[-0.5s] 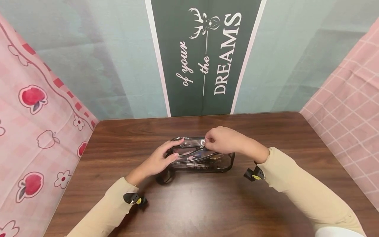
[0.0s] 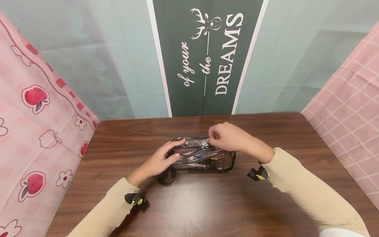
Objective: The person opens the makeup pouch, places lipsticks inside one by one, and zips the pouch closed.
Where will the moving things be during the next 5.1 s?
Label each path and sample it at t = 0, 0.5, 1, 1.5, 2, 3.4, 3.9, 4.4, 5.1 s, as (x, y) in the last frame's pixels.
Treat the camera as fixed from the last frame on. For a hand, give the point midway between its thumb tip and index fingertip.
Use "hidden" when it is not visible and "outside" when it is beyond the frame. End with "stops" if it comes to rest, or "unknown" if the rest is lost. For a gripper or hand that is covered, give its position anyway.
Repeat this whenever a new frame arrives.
left hand: (186, 149) (186, 149) (186, 149) (187, 147) (201, 151) (210, 148) (210, 148) (207, 148) (201, 146)

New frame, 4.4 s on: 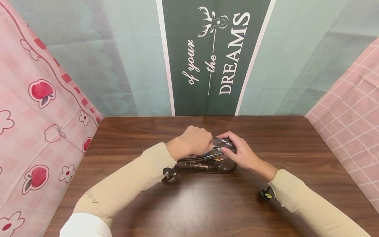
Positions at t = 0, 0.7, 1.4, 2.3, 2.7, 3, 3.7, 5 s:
left hand: (211, 146) (206, 144) (201, 144) (192, 142) (188, 143) (183, 143) (173, 147) (170, 160)

